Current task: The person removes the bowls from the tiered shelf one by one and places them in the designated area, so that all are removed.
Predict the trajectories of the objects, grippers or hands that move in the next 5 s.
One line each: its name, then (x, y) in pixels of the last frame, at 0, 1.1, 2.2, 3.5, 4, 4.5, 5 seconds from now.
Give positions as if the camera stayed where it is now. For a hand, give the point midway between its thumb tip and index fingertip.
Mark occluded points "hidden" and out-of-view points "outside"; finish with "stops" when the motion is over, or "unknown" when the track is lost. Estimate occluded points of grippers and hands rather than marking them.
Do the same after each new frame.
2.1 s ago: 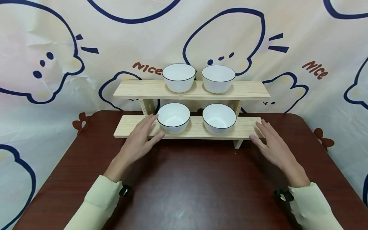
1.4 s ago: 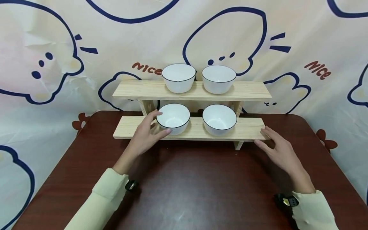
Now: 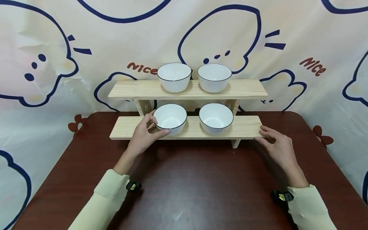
white bowl with black rim: (170, 119) (176, 127) (203, 147) (221, 149) (228, 151) (237, 158) (242, 160)
left hand: (158, 127) (162, 137) (186, 157) (204, 158) (212, 160) (220, 167) (224, 169)

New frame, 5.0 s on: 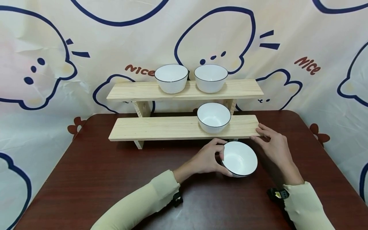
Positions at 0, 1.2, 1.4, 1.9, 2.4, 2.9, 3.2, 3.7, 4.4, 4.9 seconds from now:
left hand: (222, 168) (226, 169) (224, 167) (211, 154) (198, 132) (199, 123) (200, 122) (202, 123) (204, 125) (204, 125)

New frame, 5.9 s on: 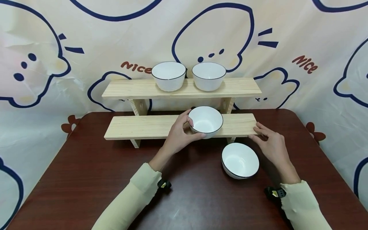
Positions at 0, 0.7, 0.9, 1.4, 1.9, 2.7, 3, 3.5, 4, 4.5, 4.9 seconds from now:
white bowl with black rim: (205, 121) (199, 129) (198, 131) (200, 138) (202, 148) (204, 156) (204, 156) (204, 158) stops
left hand: (195, 131) (186, 139) (184, 141) (185, 150) (185, 158) (187, 165) (188, 166) (187, 169) (187, 171) (187, 172) (188, 166)

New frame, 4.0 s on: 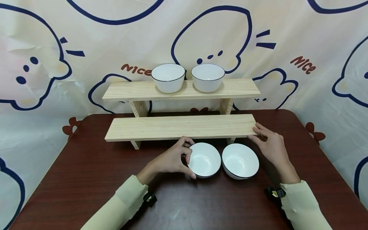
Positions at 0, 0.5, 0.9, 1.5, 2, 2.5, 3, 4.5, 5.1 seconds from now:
left hand: (187, 172) (186, 172) (188, 167) (181, 150) (171, 132) (160, 110) (154, 93) (161, 78) (161, 81)

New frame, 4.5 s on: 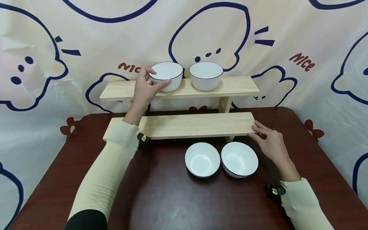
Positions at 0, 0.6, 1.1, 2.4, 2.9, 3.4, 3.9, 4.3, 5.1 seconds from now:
white bowl with black rim: (166, 76) (166, 76) (167, 76) (163, 80) (160, 85) (158, 91) (158, 99) (161, 108) (162, 124)
left hand: (158, 77) (159, 79) (159, 80) (154, 85) (150, 91) (147, 98) (146, 109) (148, 118) (148, 135)

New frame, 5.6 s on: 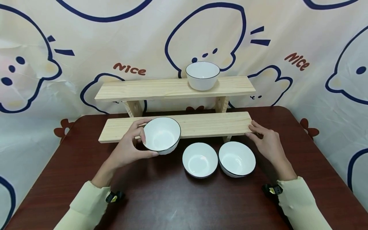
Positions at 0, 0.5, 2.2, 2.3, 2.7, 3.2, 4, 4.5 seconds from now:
white bowl with black rim: (162, 135) (163, 142) (163, 158) stops
left hand: (146, 149) (146, 157) (146, 169) (146, 169) (147, 170) (146, 171) (148, 168) (150, 155)

